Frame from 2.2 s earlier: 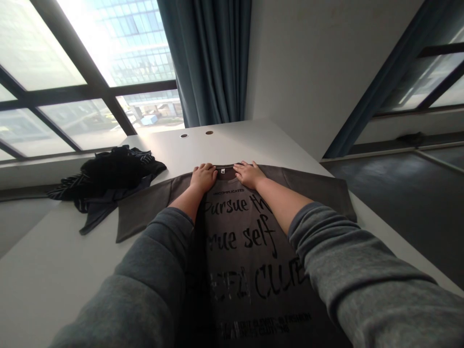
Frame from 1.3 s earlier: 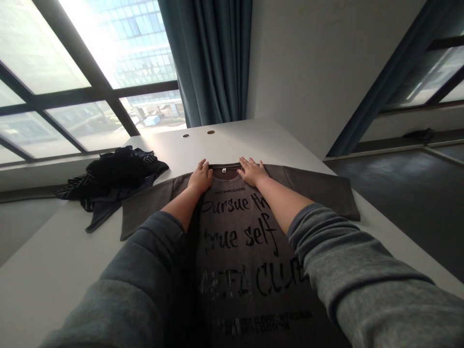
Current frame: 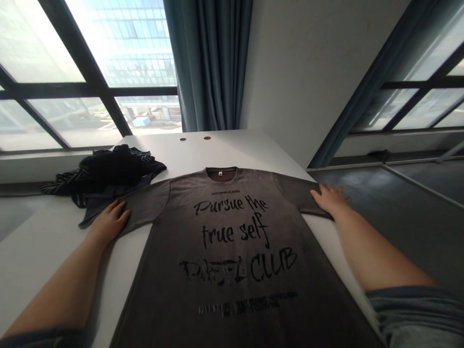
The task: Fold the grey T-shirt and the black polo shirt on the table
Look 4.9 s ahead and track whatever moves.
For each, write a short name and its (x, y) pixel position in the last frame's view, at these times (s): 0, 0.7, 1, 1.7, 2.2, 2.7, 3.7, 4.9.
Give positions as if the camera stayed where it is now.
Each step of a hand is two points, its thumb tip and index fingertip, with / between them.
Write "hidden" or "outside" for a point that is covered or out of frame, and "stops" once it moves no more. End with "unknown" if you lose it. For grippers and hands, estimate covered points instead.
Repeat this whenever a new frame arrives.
grey printed T-shirt: (236, 246) (236, 246) (236, 246) (236, 246) (236, 246) (236, 246) (236, 246) (231, 257)
left hand: (127, 210)/(124, 204) (119, 211)/(120, 205) (178, 255)/(184, 236) outside/(171, 314) (185, 228)/(180, 213) (183, 236)/(180, 219) (219, 222)/(212, 206) (124, 211)/(111, 204)
right hand: (310, 188)/(317, 185) (312, 189)/(316, 181) (266, 248)/(257, 223) (300, 308)/(287, 265) (271, 211)/(277, 198) (271, 220)/(268, 205) (253, 253)/(248, 229) (256, 255)/(249, 231)

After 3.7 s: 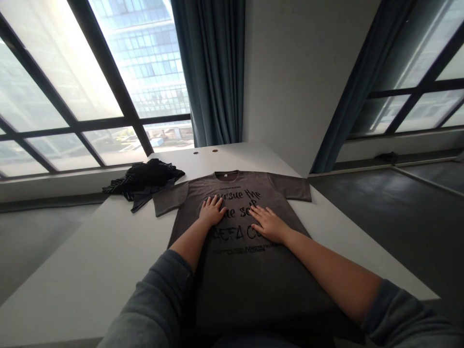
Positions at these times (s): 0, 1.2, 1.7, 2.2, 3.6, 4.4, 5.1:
left hand: (226, 208)/(221, 198) (159, 202)/(150, 198) (161, 202)/(154, 198) unknown

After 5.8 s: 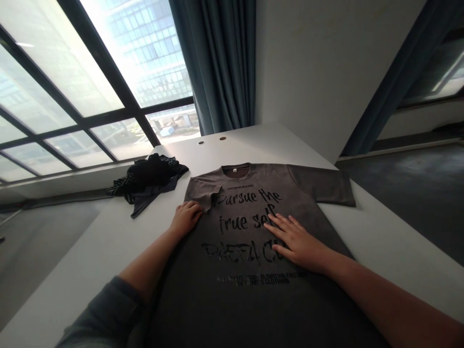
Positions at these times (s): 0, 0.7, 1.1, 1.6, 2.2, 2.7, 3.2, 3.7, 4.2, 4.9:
left hand: (201, 213)/(202, 212) (216, 209)/(216, 197) (216, 192)/(217, 189) (205, 191)/(205, 182) (209, 206)/(210, 196) (180, 230)/(179, 215) stops

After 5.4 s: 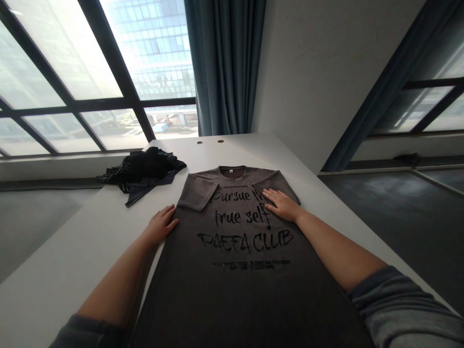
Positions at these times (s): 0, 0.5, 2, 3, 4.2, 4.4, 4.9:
grey printed T-shirt: (245, 242) (245, 242) (239, 246) (253, 240) (247, 225) stops
left hand: (177, 220)/(177, 209) (166, 267)/(168, 245) (145, 341)/(145, 344) (226, 295)/(223, 263) (225, 254)/(223, 231) (224, 256)/(223, 232) (237, 322)/(250, 285)
right hand: (265, 205)/(261, 193) (264, 205)/(261, 194) (186, 188)/(190, 185) (216, 199)/(221, 189) (219, 180)/(224, 174) (221, 180)/(225, 174) (246, 213)/(243, 199)

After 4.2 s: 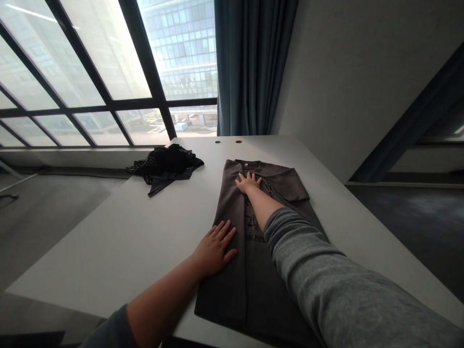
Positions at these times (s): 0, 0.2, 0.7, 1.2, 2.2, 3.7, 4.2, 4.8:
left hand: (236, 252)/(236, 229) (235, 253)/(235, 230) (244, 319)/(260, 286) (243, 332)/(264, 310) (367, 331)/(378, 334) (285, 312)/(283, 306) (271, 308)/(272, 307) (267, 300)/(268, 297)
right hand: (235, 179)/(240, 173) (237, 179)/(241, 174) (261, 214)/(258, 199) (293, 250)/(285, 228) (302, 184)/(295, 181) (251, 169)/(253, 167) (254, 174)/(252, 170) (256, 173)/(257, 174)

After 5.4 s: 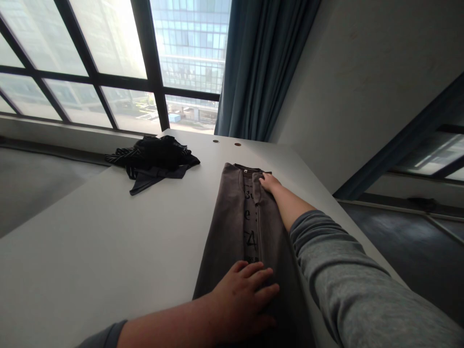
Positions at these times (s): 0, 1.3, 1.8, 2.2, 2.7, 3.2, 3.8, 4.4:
grey printed T-shirt: (250, 235) (247, 239) (247, 239) (247, 239) (246, 239) (246, 251) (247, 227) (243, 223)
left hand: (278, 327)/(279, 288) (262, 308)/(267, 265) (187, 333)/(196, 340) outside outside outside (210, 245)/(212, 237) (211, 225)/(211, 222)
right hand: (261, 178)/(263, 174) (258, 198)/(259, 185) outside outside outside outside (313, 258)/(301, 247) (287, 241)/(282, 234)

